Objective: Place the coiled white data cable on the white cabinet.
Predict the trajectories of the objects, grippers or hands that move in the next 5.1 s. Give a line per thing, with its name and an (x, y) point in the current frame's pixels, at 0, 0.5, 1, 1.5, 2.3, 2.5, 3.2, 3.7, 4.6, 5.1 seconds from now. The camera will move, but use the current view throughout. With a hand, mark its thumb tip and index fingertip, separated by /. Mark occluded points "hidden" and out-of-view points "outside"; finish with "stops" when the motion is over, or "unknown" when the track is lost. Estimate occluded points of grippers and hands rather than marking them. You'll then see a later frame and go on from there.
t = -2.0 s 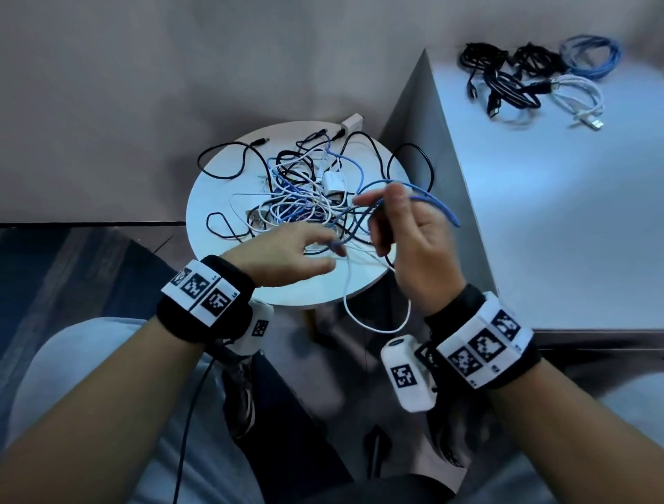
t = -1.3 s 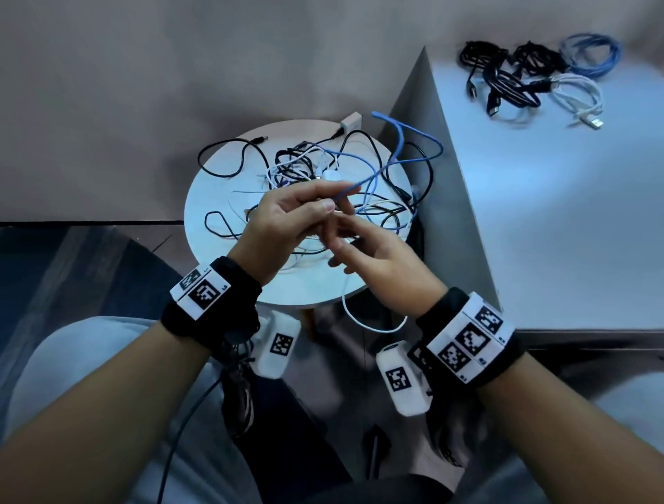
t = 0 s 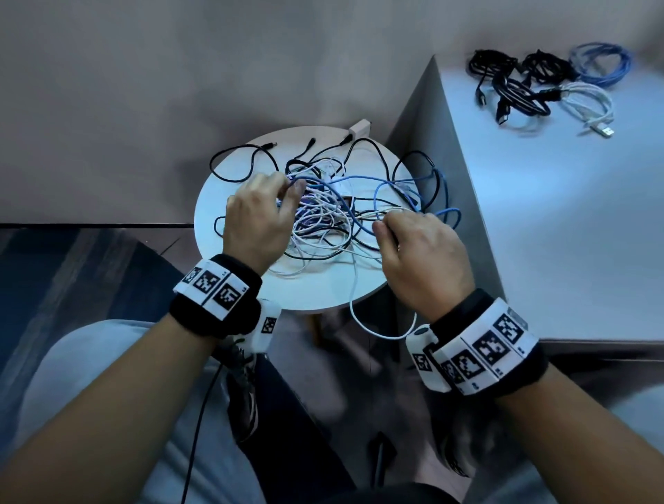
blue network cable: (358, 179) (336, 203) (314, 237) (312, 246) (347, 179) (338, 210) (358, 177) (328, 248) (358, 211) (305, 215)
left hand: (300, 178)/(284, 201) (308, 178)/(301, 196) (325, 188)/(315, 203) (341, 204)/(332, 206) (309, 183)/(289, 213) (337, 208)/(314, 227) (301, 169)/(323, 181) (301, 169)/(323, 166) (346, 205)/(369, 231) (285, 166)/(322, 163)
right hand: (377, 221)/(389, 242) (393, 189)/(382, 199) (320, 256)/(320, 226) (338, 281)/(323, 260) (377, 261)/(362, 221) (351, 253)/(368, 188) (375, 214)/(369, 195) (326, 257)/(308, 268) (381, 200)/(360, 222) (333, 268)/(321, 238)

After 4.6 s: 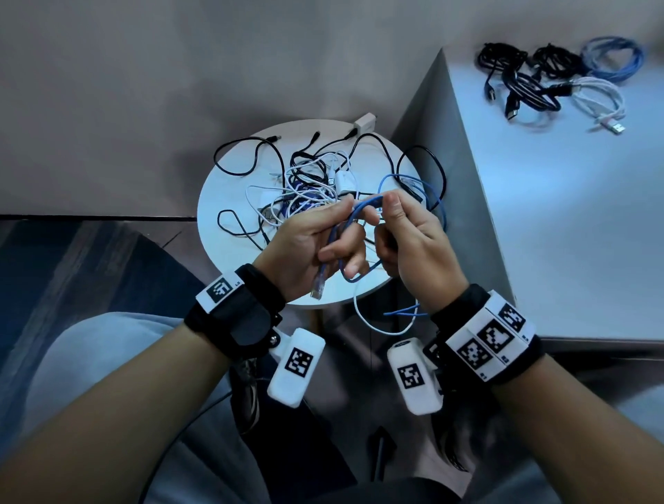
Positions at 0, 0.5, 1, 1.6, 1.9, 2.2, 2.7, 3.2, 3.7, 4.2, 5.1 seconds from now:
blue network cable: (365, 206) (311, 209) (361, 210) (362, 217) (367, 228) (370, 232) (365, 232) (369, 221) (366, 231) (377, 227) (355, 221)
left hand: (353, 200)/(377, 226) (291, 159)/(329, 156) (348, 201)/(354, 220) (352, 200)/(348, 225) (352, 193)/(363, 213) (352, 196)/(360, 217) (356, 195)/(361, 229) (344, 187)/(367, 209) (355, 194)/(361, 229) (352, 186)/(389, 216) (353, 192)/(360, 228)
right hand: (388, 194)/(367, 217) (339, 264)/(326, 233) (380, 216)/(380, 208) (375, 197)/(364, 224) (376, 199)/(366, 216) (376, 193)/(359, 214) (383, 187)/(373, 227) (381, 198)/(374, 220) (383, 182)/(366, 219) (392, 174)/(356, 211) (379, 201)/(382, 194)

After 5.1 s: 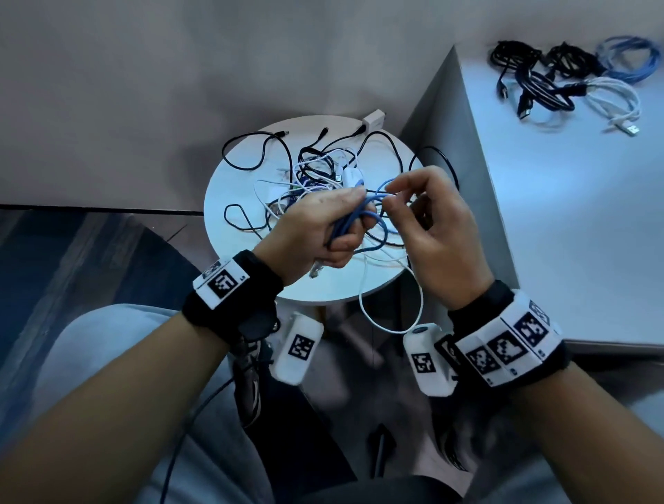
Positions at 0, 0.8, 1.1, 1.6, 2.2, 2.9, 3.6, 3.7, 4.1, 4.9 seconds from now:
blue network cable: (365, 218) (372, 218) (372, 225) (369, 226) (338, 194) (348, 235) (370, 230) (366, 231) (358, 237) (315, 196)
left hand: (364, 189)/(370, 225) (361, 182)/(367, 218) (361, 179)/(361, 215) (365, 197)/(359, 233) (315, 157)/(360, 157) (367, 209)/(368, 239) (361, 185)/(364, 210) (358, 182)/(363, 207) (351, 186)/(363, 227) (297, 143)/(328, 167)
right hand: (390, 198)/(393, 192) (369, 207)/(360, 219) (383, 189)/(371, 220) (388, 188)/(380, 219) (366, 229)/(365, 232) (376, 209)/(379, 210) (383, 193)/(372, 204) (388, 190)/(371, 203) (381, 195)/(379, 210) (336, 271)/(326, 251)

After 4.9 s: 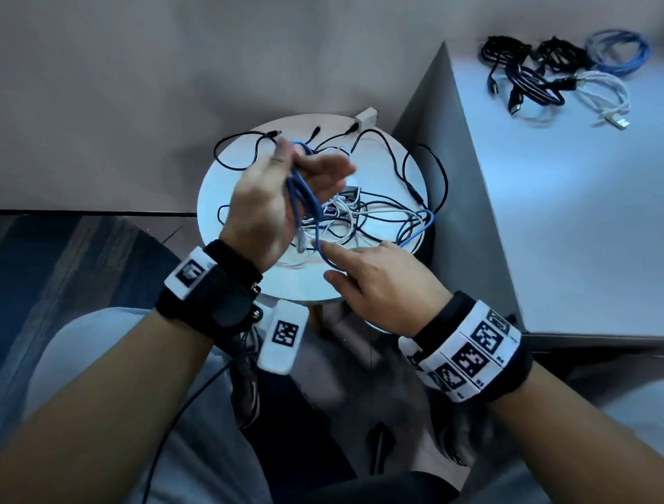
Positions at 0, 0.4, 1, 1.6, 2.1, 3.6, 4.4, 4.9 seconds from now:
blue network cable: (306, 195) (340, 238) (346, 217) (348, 215) (363, 214) (300, 185) (355, 247) (350, 238)
left hand: (287, 142)/(318, 165) (357, 201)/(348, 231) (351, 175)/(362, 223) (346, 173)/(330, 207) (354, 170)/(337, 211) (284, 134)/(314, 154) (361, 190)/(344, 233) (357, 181)/(347, 218)
right hand: (330, 270)/(319, 250) (370, 233)/(365, 228) (408, 176)/(399, 176) (399, 162)/(401, 136) (347, 208)/(356, 167) (299, 271)/(297, 283) (363, 203)/(357, 223) (361, 203)/(356, 222)

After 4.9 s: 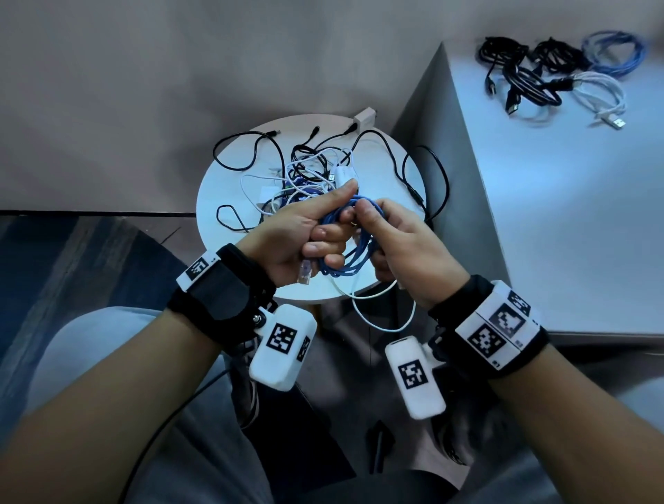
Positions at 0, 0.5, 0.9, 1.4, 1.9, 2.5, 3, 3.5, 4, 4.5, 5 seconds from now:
blue network cable: (349, 237) (352, 244) (366, 236) (350, 234) (350, 238) (358, 236) (345, 218) (355, 221) (361, 222) (341, 217) (344, 231)
left hand: (356, 180)/(346, 217) (358, 192)/(360, 228) (348, 220)/(347, 233) (361, 234)/(365, 225) (333, 225)/(338, 212) (377, 201)/(385, 180) (337, 181)/(356, 183) (345, 180)/(362, 173) (346, 195)/(354, 184) (328, 179)/(333, 188) (368, 196)/(352, 217)
right hand: (360, 203)/(354, 221) (363, 204)/(373, 235) (377, 203)/(393, 225) (364, 202)/(378, 232) (347, 214)/(362, 239) (375, 192)/(370, 217) (370, 217)/(361, 213) (363, 214)/(356, 214) (343, 221)/(340, 217) (364, 213)/(366, 171) (369, 231)/(358, 187)

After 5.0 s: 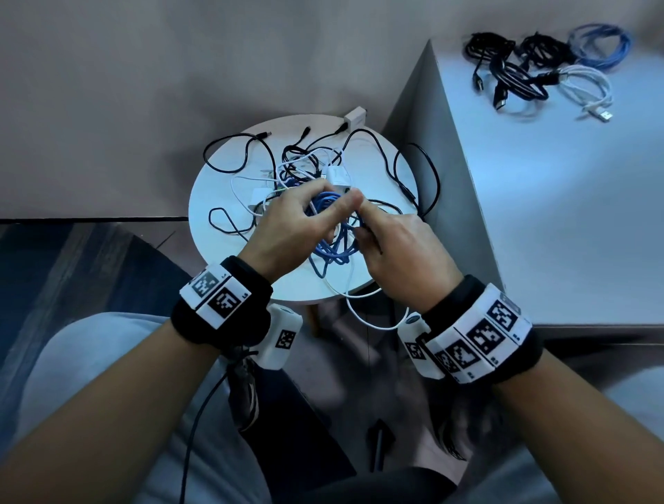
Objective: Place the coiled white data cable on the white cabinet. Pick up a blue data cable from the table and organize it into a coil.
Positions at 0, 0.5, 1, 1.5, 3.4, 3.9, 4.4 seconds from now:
blue network cable: (334, 231) (319, 214) (340, 203) (345, 207) hidden outside outside
left hand: (356, 195)/(342, 216) (321, 173)/(317, 178) (324, 188)/(333, 180) (335, 200)/(339, 194) unknown
right hand: (359, 229)/(346, 186) (348, 211)/(348, 198) (371, 193)/(370, 196) (369, 198)/(351, 200) unknown

